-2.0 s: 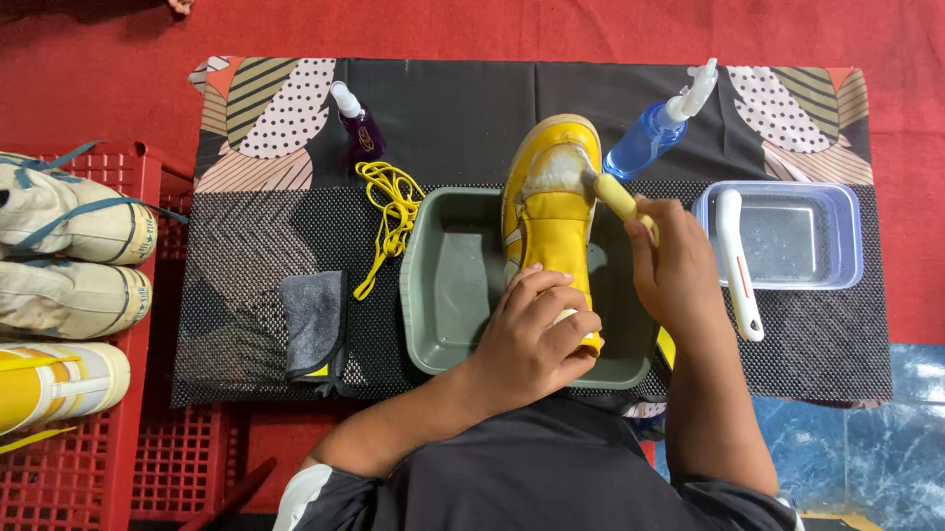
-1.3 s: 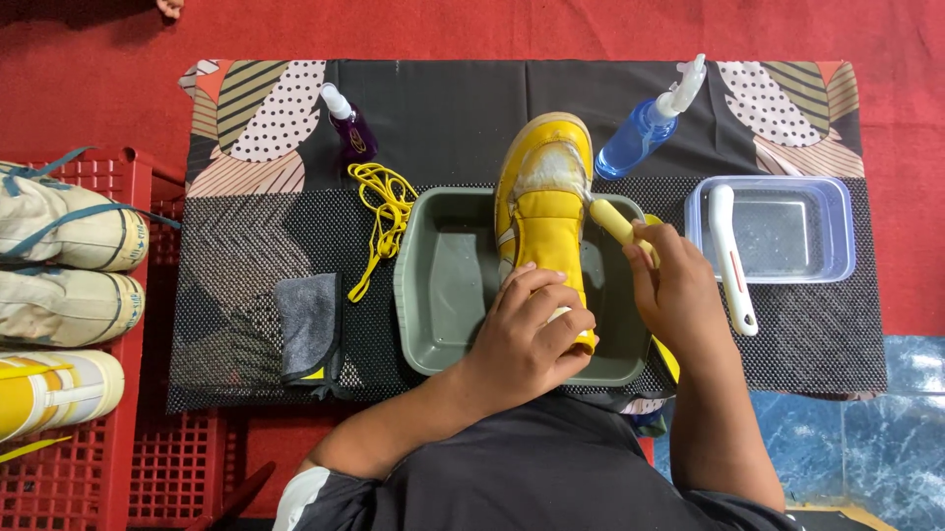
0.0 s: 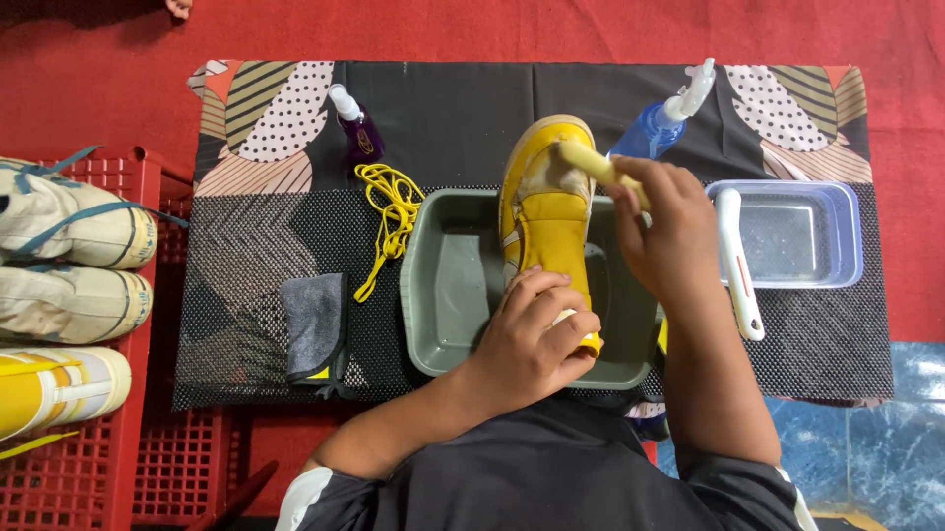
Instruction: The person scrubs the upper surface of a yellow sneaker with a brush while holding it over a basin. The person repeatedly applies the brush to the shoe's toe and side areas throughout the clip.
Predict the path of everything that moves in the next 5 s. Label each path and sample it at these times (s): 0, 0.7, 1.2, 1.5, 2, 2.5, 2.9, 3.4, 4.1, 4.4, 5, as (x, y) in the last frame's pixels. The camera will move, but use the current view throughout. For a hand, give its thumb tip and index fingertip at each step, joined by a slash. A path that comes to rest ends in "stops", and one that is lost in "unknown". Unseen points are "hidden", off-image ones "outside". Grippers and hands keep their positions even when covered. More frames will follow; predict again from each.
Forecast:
pale yellow scrub brush: (605, 171) (613, 181) (595, 171) (583, 177) (595, 174) (587, 173) (600, 169) (595, 173) (623, 187) (606, 170) (623, 169)
right hand: (620, 186)/(618, 163) (630, 194)/(629, 176) (606, 181)/(609, 160) (593, 194)/(597, 173) (599, 185)/(617, 167) (603, 187)/(606, 178) (622, 189)/(617, 183) (611, 184)/(617, 171) (636, 192)/(636, 178) (622, 177)/(628, 160) (635, 175)/(642, 157)

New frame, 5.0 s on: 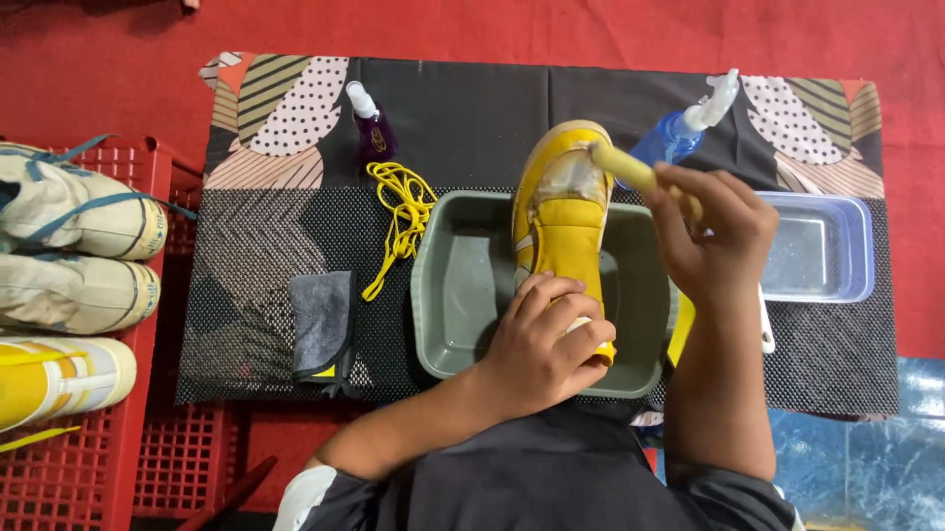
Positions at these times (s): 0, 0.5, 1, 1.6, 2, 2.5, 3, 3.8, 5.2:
pale yellow scrub brush: (644, 178) (642, 177) (651, 183) (624, 199) (660, 193) (649, 208) (604, 196) (562, 209) (599, 194)
right hand: (656, 185)/(664, 167) (651, 185)/(662, 169) (659, 190)/(668, 173) (639, 207)/(645, 190) (669, 199)/(676, 187) (659, 216)/(662, 201) (622, 208)/(626, 188) (575, 221)/(575, 203) (615, 210)/(615, 191)

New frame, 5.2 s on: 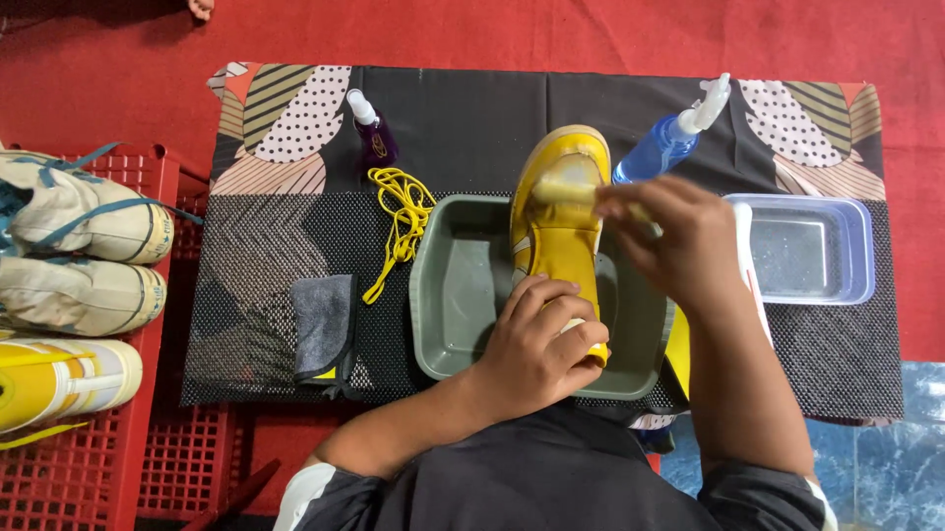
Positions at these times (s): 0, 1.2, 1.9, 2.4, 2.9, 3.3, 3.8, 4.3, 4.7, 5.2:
pale yellow scrub brush: (591, 196) (627, 195) (653, 188) (661, 188) (653, 199) (632, 211) (613, 210) (593, 207) (638, 164) (598, 179)
right hand: (607, 212)/(606, 193) (641, 203)/(645, 189) (663, 198)/(671, 192) (674, 197)/(679, 190) (666, 205)/(673, 193) (646, 219)/(651, 206) (629, 220)/(628, 204) (604, 220)/(609, 200) (647, 176)/(654, 162) (631, 200)/(618, 189)

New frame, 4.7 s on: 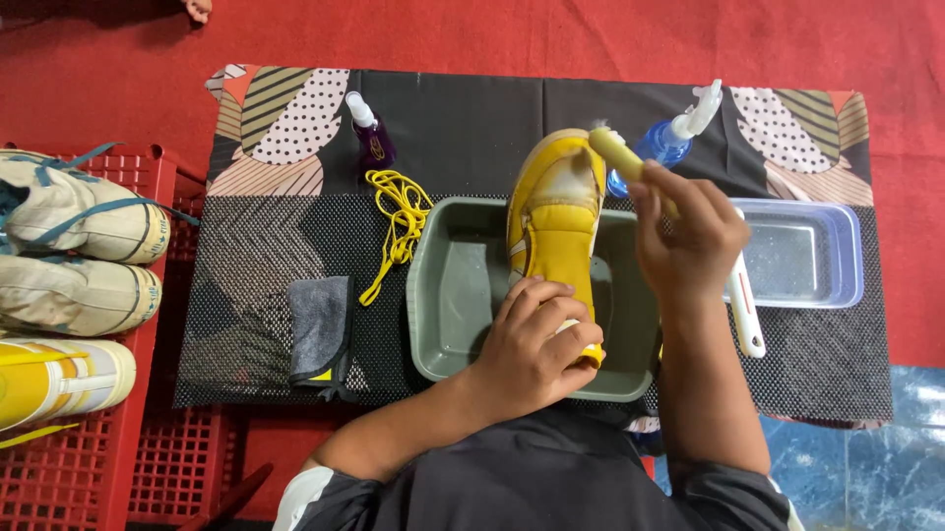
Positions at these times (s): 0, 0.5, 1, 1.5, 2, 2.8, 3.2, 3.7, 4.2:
pale yellow scrub brush: (632, 168) (593, 183) (563, 204) (559, 211) (619, 161) (568, 202) (622, 154) (558, 211) (557, 187)
right hand: (641, 180)/(648, 167) (625, 204)/(613, 193) (581, 232)/(576, 204) (568, 227)/(573, 205) (633, 180)/(634, 170) (602, 232)/(583, 214) (639, 175)/(636, 169) (578, 237)/(569, 212) (584, 221)/(574, 197)

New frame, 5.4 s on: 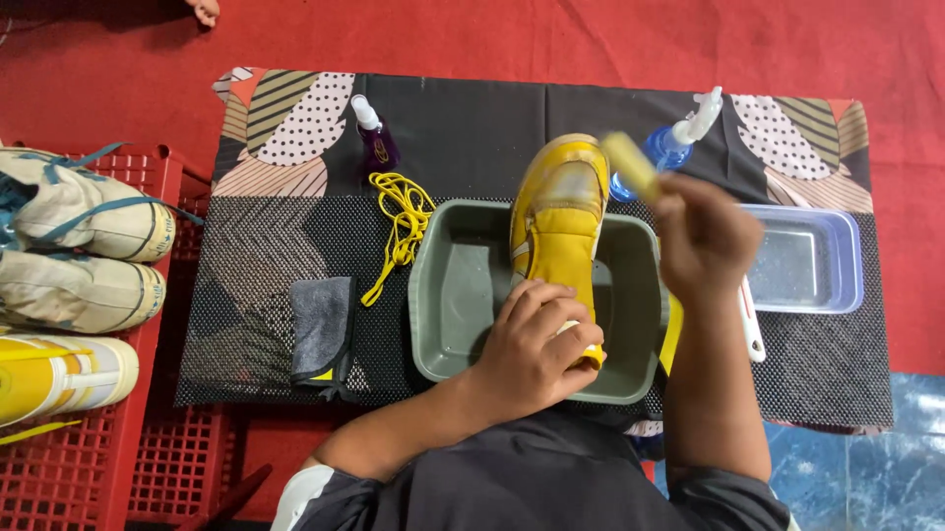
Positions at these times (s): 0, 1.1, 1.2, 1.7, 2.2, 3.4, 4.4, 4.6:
pale yellow scrub brush: (647, 180) (654, 195) (620, 218) (634, 216) (655, 220) (648, 246) (589, 196) (576, 217)
right hand: (665, 194)/(664, 182) (671, 210)/(675, 192) (640, 232)/(639, 215) (653, 232)/(652, 216) (673, 236)/(671, 220) (665, 259)/(667, 239) (607, 219)/(603, 196) (592, 238)/(588, 217)

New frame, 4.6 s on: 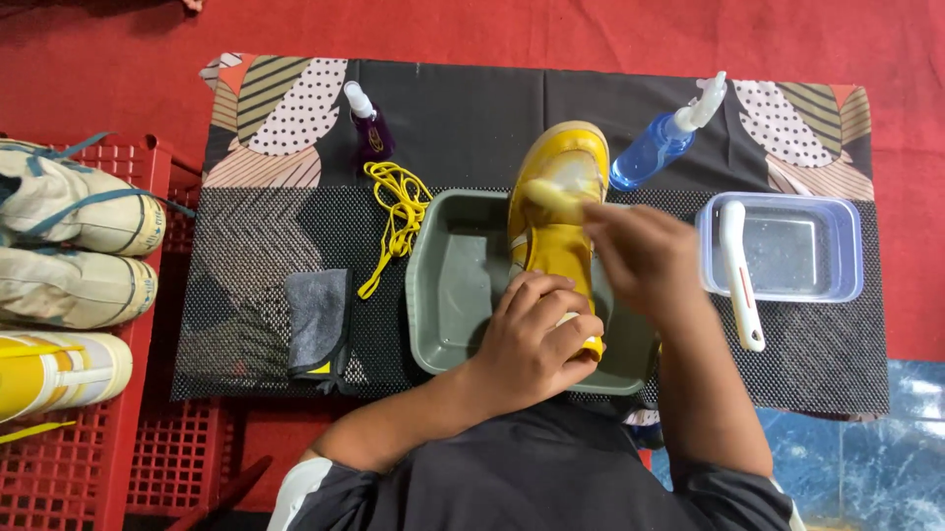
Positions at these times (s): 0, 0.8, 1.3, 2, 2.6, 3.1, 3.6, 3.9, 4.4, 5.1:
pale yellow scrub brush: (576, 208) (602, 169) (617, 156) (584, 175) (628, 163) (622, 170) (596, 179) (597, 180) (572, 199) (621, 159)
right hand: (592, 229)/(588, 207) (629, 205)/(613, 163) (637, 172)/(628, 149) (609, 202)/(594, 180) (650, 175)/(648, 153) (641, 180)/(640, 160) (617, 199)/(610, 179) (620, 198)/(612, 184) (587, 214)/(586, 194) (643, 164)/(642, 155)

